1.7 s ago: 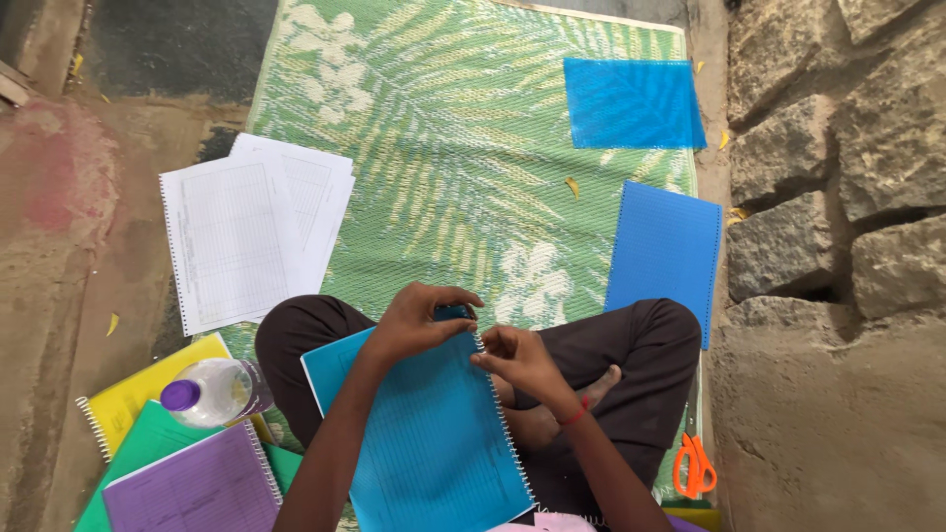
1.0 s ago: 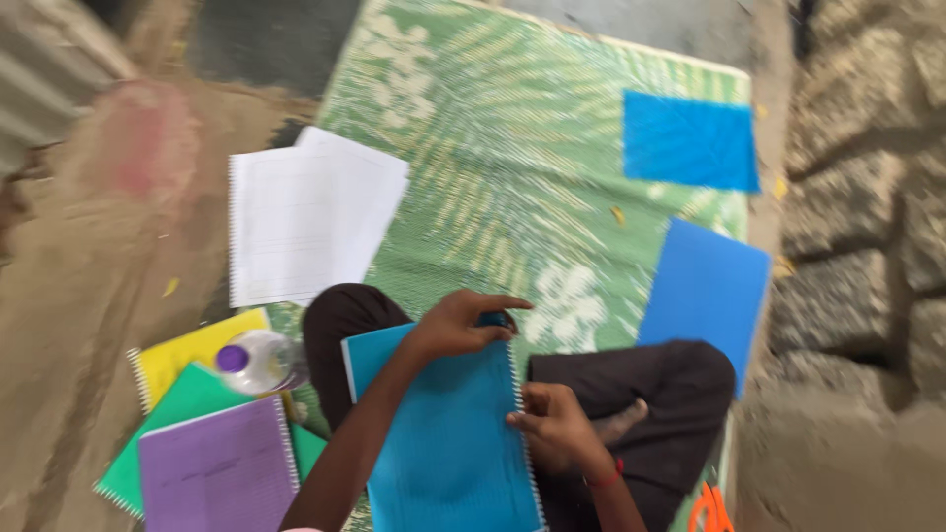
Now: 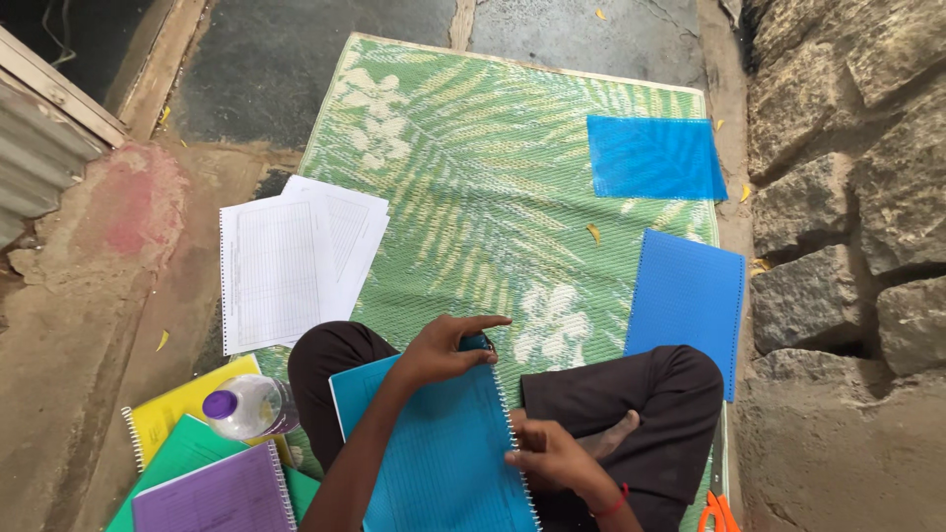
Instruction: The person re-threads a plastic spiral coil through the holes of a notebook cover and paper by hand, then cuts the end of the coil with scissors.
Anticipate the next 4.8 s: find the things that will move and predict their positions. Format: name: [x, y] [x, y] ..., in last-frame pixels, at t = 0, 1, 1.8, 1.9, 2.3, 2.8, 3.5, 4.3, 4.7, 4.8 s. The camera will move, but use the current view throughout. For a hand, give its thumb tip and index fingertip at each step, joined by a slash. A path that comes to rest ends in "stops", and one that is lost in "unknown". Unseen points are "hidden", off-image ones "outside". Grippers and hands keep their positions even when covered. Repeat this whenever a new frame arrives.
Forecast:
left hand: [497, 363]/[513, 319] [496, 361]/[508, 310] [491, 358]/[503, 304] [488, 361]/[502, 307] [491, 366]/[503, 303] [491, 367]/[507, 306] [490, 365]/[505, 309] [487, 368]/[502, 304] [487, 364]/[496, 300] [488, 365]/[495, 300]
right hand: [508, 461]/[504, 445] [511, 476]/[513, 464] [509, 488]/[513, 473] [511, 489]/[506, 471] [505, 496]/[512, 483] [506, 490]/[517, 479] [512, 458]/[512, 445] [493, 354]/[495, 348] [490, 354]/[489, 346] [487, 352]/[488, 343]

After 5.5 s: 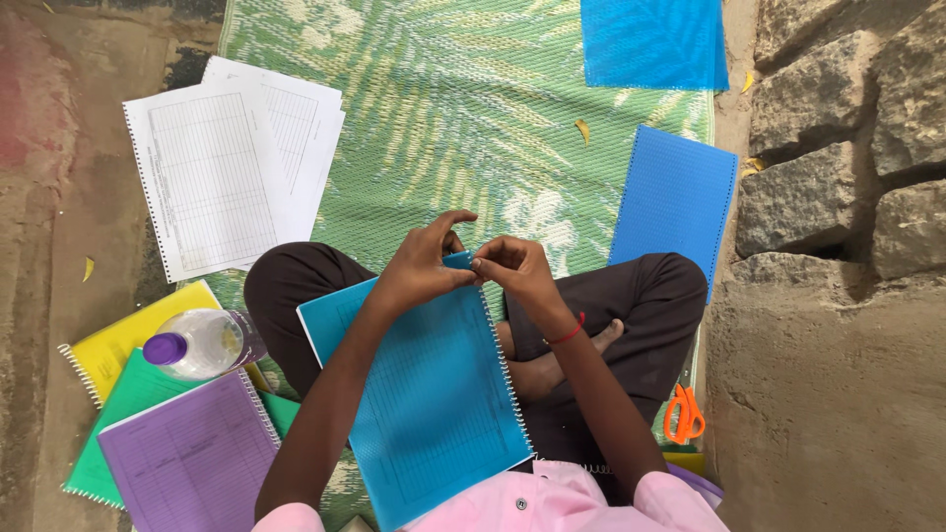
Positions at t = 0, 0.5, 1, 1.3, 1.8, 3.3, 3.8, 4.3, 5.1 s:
left hand: [477, 278]/[475, 215] [465, 277]/[484, 215] [468, 265]/[471, 254] [470, 274]/[469, 263] [480, 278]/[480, 250] [490, 283]/[505, 244] [486, 286]/[488, 235] [487, 282]/[487, 226] [469, 274]/[493, 233]
right hand: [477, 263]/[474, 258] [478, 266]/[481, 264] [473, 277]/[477, 266] [469, 278]/[470, 272] [479, 322]/[486, 316] [490, 377]/[491, 363] [488, 387]/[494, 375] [489, 387]/[500, 375] [494, 418]/[492, 401]

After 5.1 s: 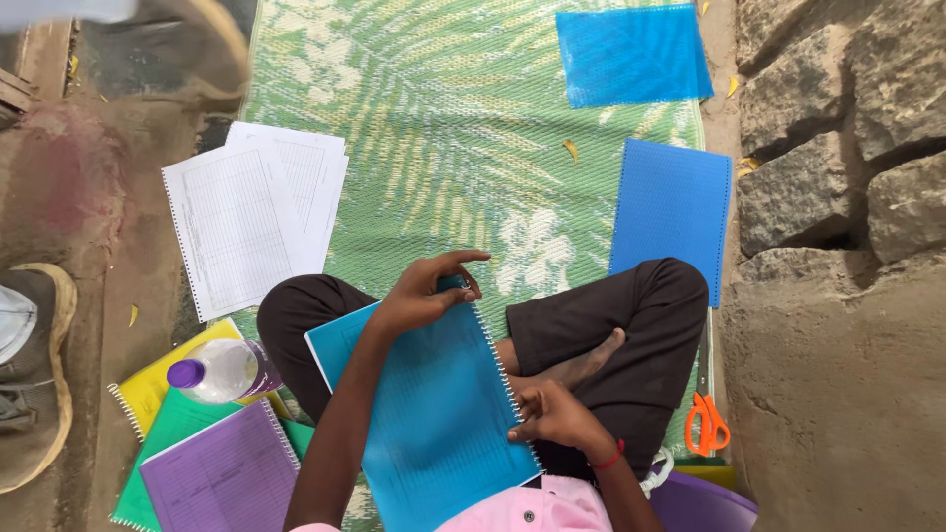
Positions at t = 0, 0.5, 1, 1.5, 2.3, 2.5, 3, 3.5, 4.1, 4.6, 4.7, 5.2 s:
teal-covered notebook: [427, 406] [436, 378] [436, 372] [438, 368] [433, 375] [435, 374] [439, 378] [435, 388] [426, 390] stops
white plastic spiral coil: [504, 378] [514, 343] [511, 340] [511, 341] [506, 340] stops
left hand: [469, 295]/[487, 255] [458, 259]/[446, 221] [460, 258]/[448, 218] [466, 261]/[453, 219] [458, 269]/[458, 223] [463, 271]/[460, 225] [471, 274]/[462, 225] [468, 280]/[459, 233] [463, 281]/[457, 226] [462, 273]/[446, 227] [456, 273]/[447, 226] [452, 266]/[445, 258]
right hand: [510, 437]/[508, 420] [533, 388]/[534, 377] [533, 385]/[533, 369] [532, 377]/[530, 363] [516, 365]/[516, 363] [518, 366]/[521, 362] [513, 362]/[516, 361] [502, 359]/[509, 360] [503, 357]/[503, 351] [505, 346]/[498, 351] stops

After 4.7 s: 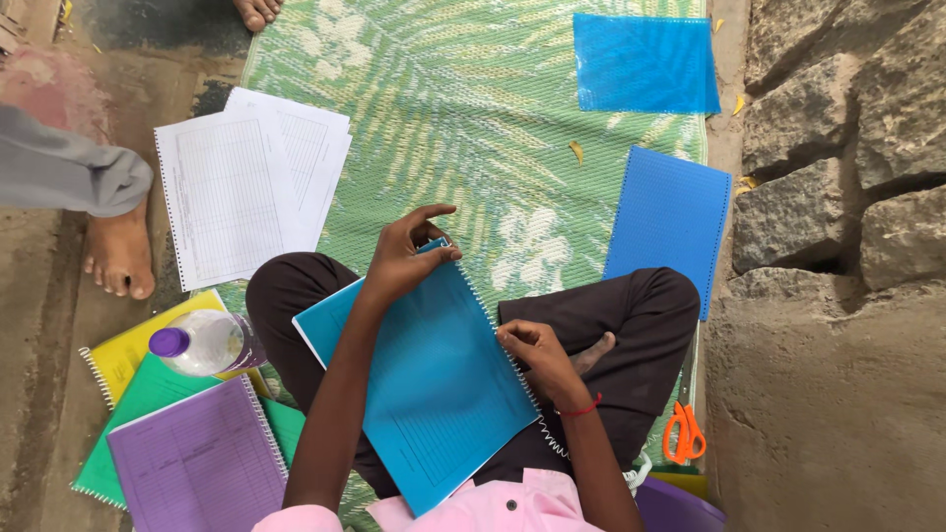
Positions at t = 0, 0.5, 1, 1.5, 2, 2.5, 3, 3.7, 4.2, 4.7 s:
left hand: [459, 256]/[454, 208] [456, 248]/[449, 240] [445, 241]/[448, 231] [438, 249]/[444, 231] [439, 244]/[449, 227] [461, 260]/[456, 228] [463, 257]/[456, 219] [462, 255]/[464, 214] [461, 257]/[465, 209] [468, 265]/[469, 213]
right hand: [501, 336]/[493, 339] [502, 333]/[496, 341] [487, 303]/[478, 292] [448, 255]/[449, 253] [461, 272]/[458, 258] [475, 301]/[473, 293] [482, 326]/[485, 314] [499, 346]/[496, 331] [512, 371]/[506, 358] [521, 403]/[519, 384]

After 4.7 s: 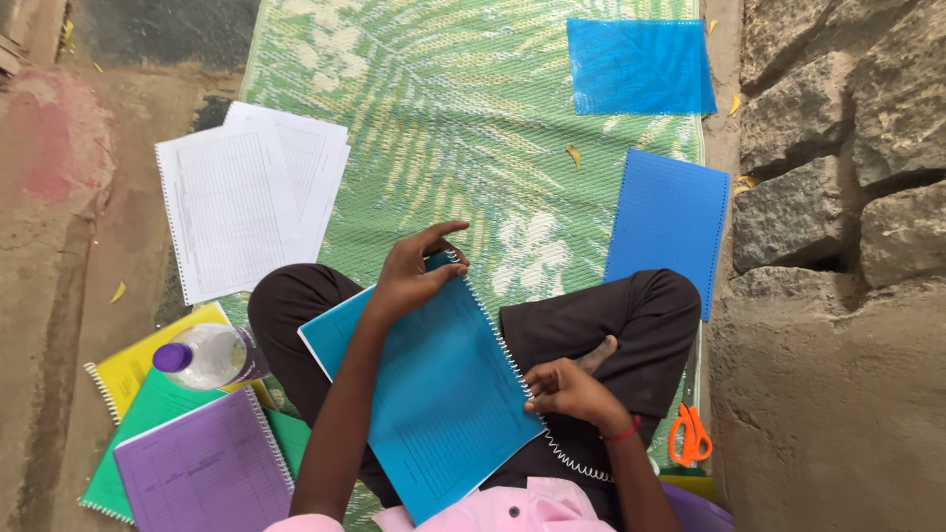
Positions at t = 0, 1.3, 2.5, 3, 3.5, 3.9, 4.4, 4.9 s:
teal-covered notebook: [424, 384] [430, 385] [432, 389] [433, 389] [436, 392] [439, 392] stops
white plastic spiral coil: [506, 349] [507, 349] [511, 357] [511, 357] [515, 364] [508, 360] [514, 368] [515, 374]
left hand: [467, 271]/[467, 220] [477, 276]/[462, 214] [477, 286]/[480, 218] [480, 276]/[480, 214] [481, 270]/[477, 217] [488, 277]/[480, 230] [486, 280]/[485, 237] [493, 285]/[485, 240]
right hand: [524, 406]/[521, 387] [524, 412]/[528, 393] [507, 371]/[503, 360] [495, 339]/[491, 345] [491, 321]/[489, 318] [486, 309]/[483, 311] [486, 305]/[484, 310] [479, 312]/[489, 311]

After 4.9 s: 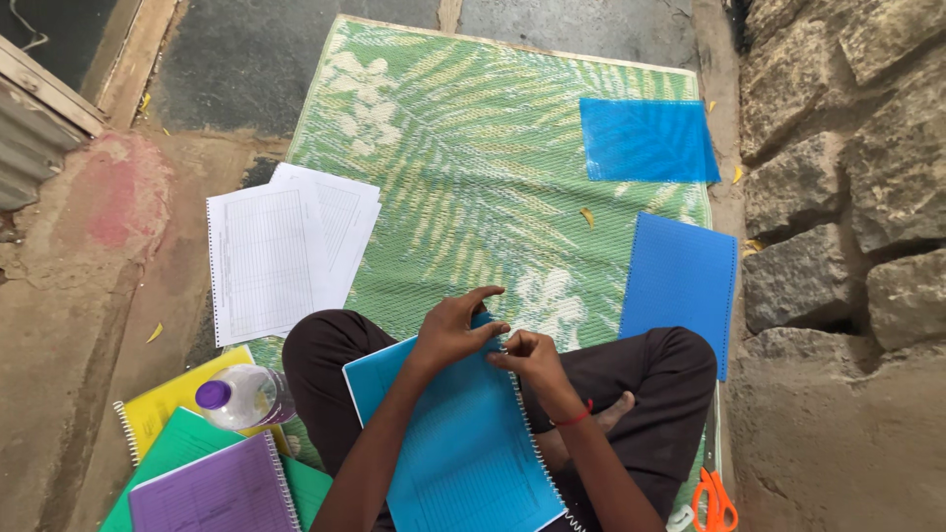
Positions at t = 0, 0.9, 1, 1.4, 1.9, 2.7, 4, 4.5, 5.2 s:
teal-covered notebook: [457, 437] [446, 421] [452, 400] [473, 311] [429, 292] [475, 303] [465, 297] stops
white plastic spiral coil: [526, 420] [527, 392] [536, 376] [546, 329] [516, 330] [551, 347] [531, 358] [524, 350] [522, 346]
orange-handled scissors: [712, 489] [712, 489] [712, 489] [712, 489] [712, 489] [720, 503] [665, 470] [573, 403] [557, 394]
knotted white rope: [680, 519] [655, 525] [652, 526] [642, 528] [606, 485] [621, 457] [578, 464] stops
left hand: [507, 329]/[501, 287] [473, 294]/[470, 249] [467, 278]/[464, 239] [515, 295]/[506, 264] [510, 347]/[525, 310] [557, 359]/[557, 349] [524, 375]/[532, 377] [513, 373]/[513, 377] [510, 373]/[510, 377]
right hand: [493, 356]/[502, 356] [530, 411]/[520, 394] [539, 391]/[534, 385] [539, 312]/[538, 311] [522, 354]/[521, 329] [701, 524]/[726, 521] [665, 520]/[649, 474] [592, 445]/[576, 436] [574, 435]/[557, 419]

